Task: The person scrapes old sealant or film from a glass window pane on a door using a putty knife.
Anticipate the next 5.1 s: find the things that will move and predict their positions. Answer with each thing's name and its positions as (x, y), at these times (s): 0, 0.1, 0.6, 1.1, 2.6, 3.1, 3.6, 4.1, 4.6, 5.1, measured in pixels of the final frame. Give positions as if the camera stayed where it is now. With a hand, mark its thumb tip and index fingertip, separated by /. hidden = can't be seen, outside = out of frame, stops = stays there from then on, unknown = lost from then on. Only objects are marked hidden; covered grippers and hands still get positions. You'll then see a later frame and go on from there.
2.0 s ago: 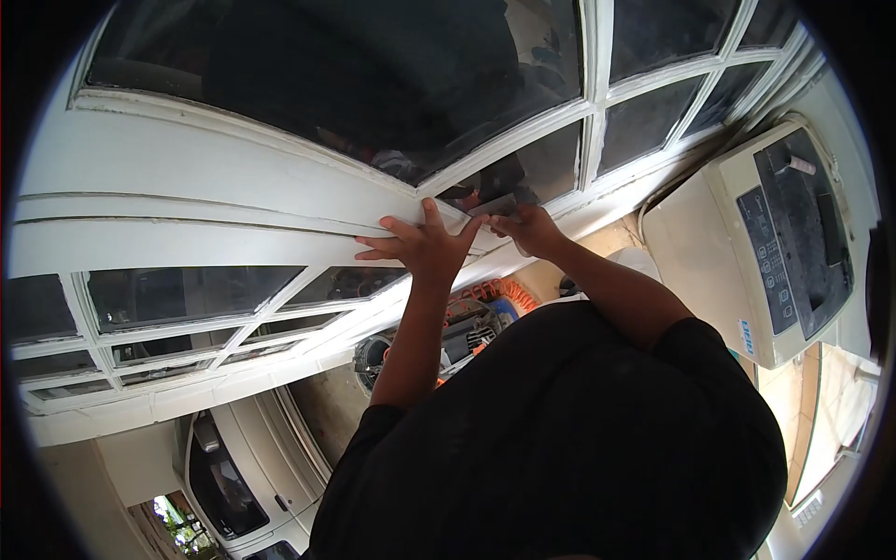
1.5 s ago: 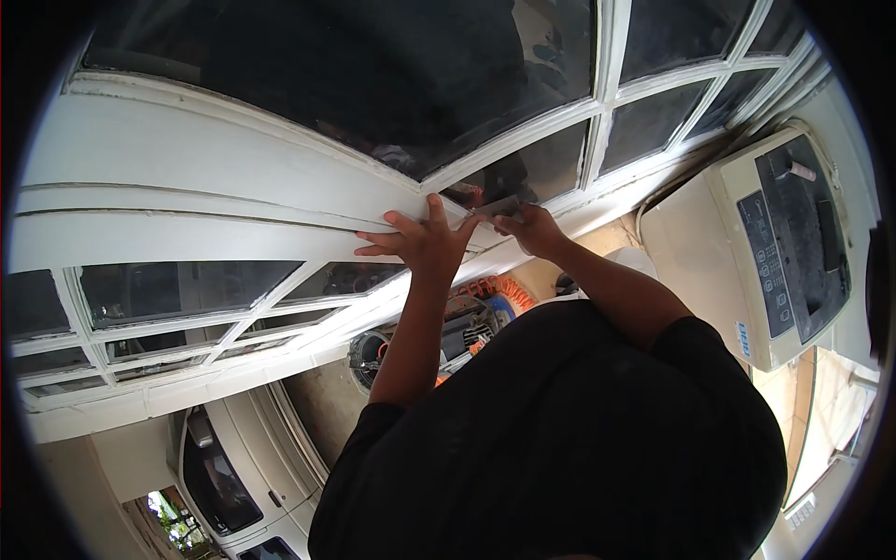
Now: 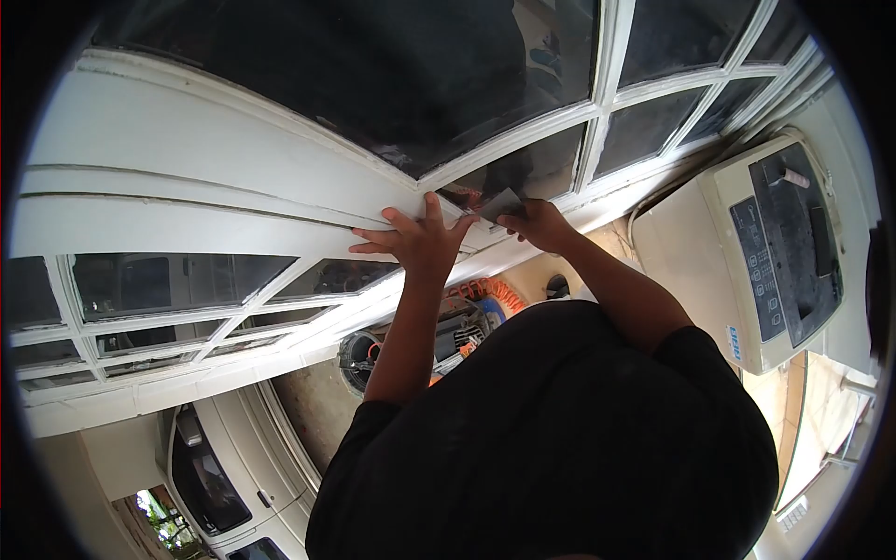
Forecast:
metal putty knife: (504, 207) (514, 215) (596, 223) (667, 240) (591, 337) (539, 323) (505, 298) (463, 337) (481, 307) (478, 301)
left hand: (479, 216)/(428, 187) (482, 215)/(427, 187) (475, 237)/(460, 228) (529, 208)/(469, 205) (516, 435)/(507, 422) (490, 428)/(479, 417) (497, 317)/(491, 335) (452, 353)/(445, 363) (457, 314)/(453, 329) (446, 306)/(450, 320)
right hand: (502, 219)/(507, 215) (516, 229)/(524, 226) (587, 233)/(593, 234) (662, 246)/(661, 249) (595, 332)/(588, 330) (541, 330)/(543, 318) (518, 301)/(507, 287) (461, 338)/(465, 341) (498, 320)/(508, 318) (518, 314)/(520, 307)

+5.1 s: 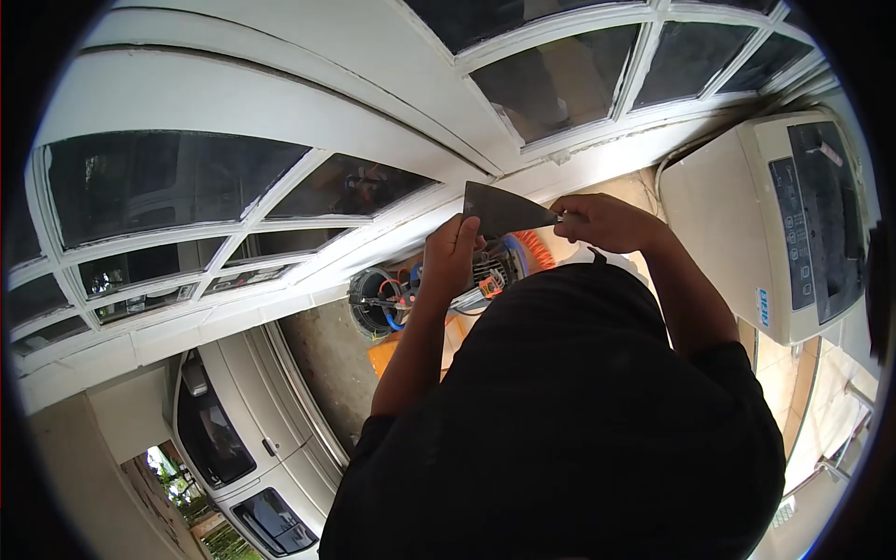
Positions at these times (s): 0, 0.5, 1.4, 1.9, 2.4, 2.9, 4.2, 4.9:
metal putty knife: (512, 213) (541, 149) (532, 126) stops
left hand: (475, 216)/(478, 235) (519, 142)/(504, 95) unknown
right hand: (559, 228)/(558, 224) (532, 153)/(531, 183) (521, 130)/(526, 145) stops

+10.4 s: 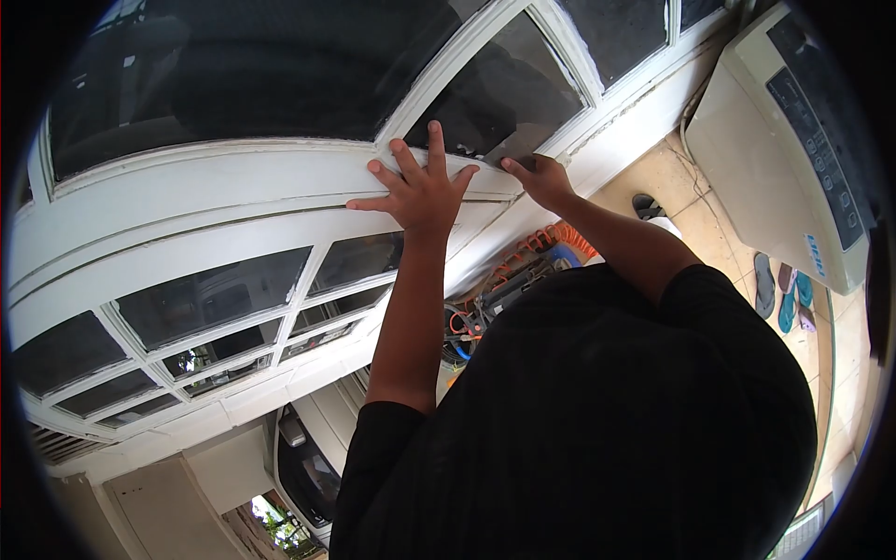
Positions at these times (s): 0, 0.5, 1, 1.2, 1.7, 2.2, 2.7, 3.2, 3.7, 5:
metal putty knife: (514, 151) (513, 148) (515, 148) (512, 147) (512, 149) (512, 147) (509, 146) (517, 147) (526, 146) (503, 274)
right hand: (503, 164)/(520, 168) (498, 160)/(517, 160) (502, 162)/(521, 164) (500, 160)/(519, 163) (501, 159)/(518, 162) (495, 156)/(514, 166) (501, 162)/(521, 167) (506, 161)/(521, 165) (514, 159)/(533, 172) (519, 305)/(503, 250)

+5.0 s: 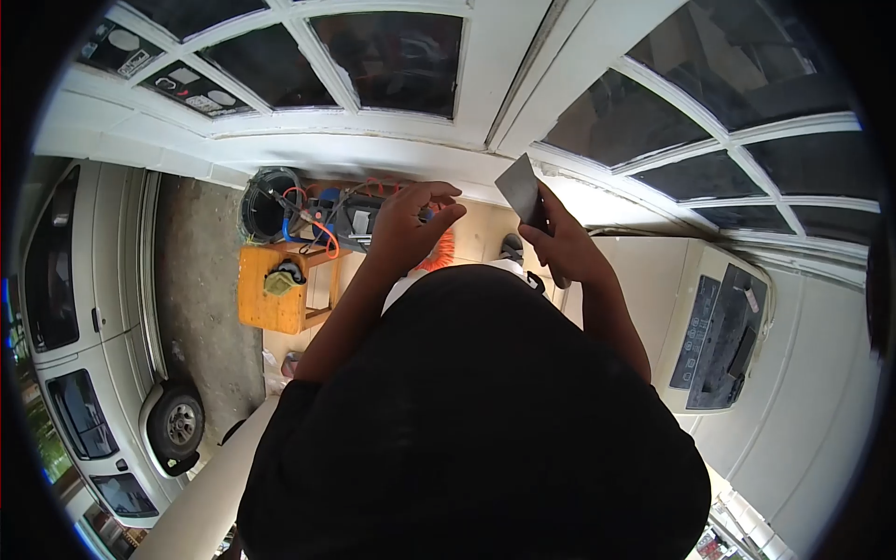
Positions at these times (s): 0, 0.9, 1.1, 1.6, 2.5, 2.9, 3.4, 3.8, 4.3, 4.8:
metal putty knife: (525, 197) (366, 236) (381, 256) (570, 357) (565, 396) (443, 343) (464, 316) (564, 269) (550, 253) (496, 202)
left hand: (459, 207)/(453, 197) (327, 243)/(329, 233) (331, 248)/(335, 234) (430, 317)/(430, 313) (525, 390)/(528, 361) (419, 338)/(404, 341) (453, 322)/(434, 313) (570, 279)/(536, 272) (555, 263)/(538, 244) (458, 256)/(464, 218)
right hand: (522, 231)/(535, 182) (399, 273)/(399, 267) (415, 300)/(422, 297) (583, 391)/(582, 378) (568, 428)/(565, 423) (460, 371)/(472, 374) (483, 334)/(494, 339) (580, 289)/(569, 300) (579, 251)/(551, 281) (495, 236)/(488, 249)

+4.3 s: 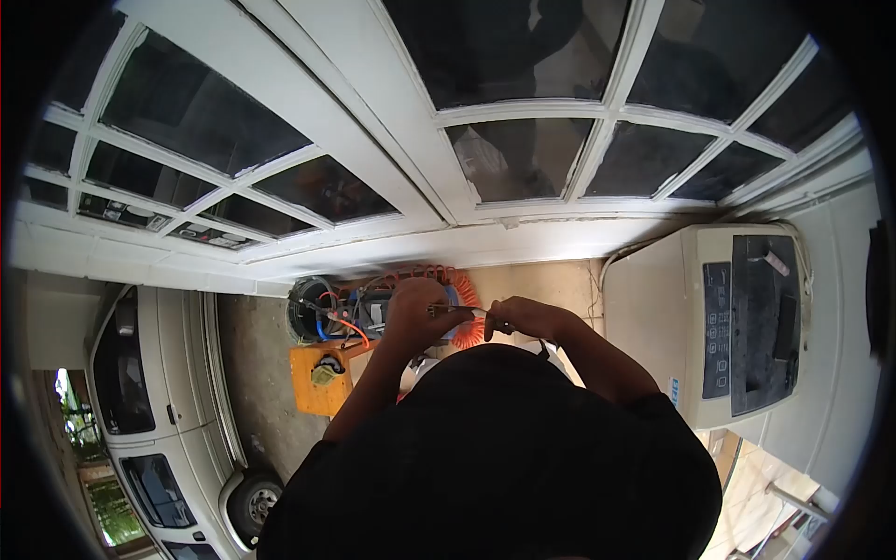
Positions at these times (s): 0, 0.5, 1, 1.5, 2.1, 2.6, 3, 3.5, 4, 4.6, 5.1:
metal putty knife: (468, 311) (414, 282) (508, 220) (493, 202) (488, 203) stops
left hand: (469, 320)/(447, 308) (396, 333)/(399, 301) (442, 219)/(423, 176) (472, 201)/(470, 148) (471, 196)/(477, 149) unknown
right hand: (492, 301)/(494, 334) (418, 310)/(423, 321) (503, 238)/(502, 239) (488, 210)/(493, 213) (482, 210)/(486, 213) stops

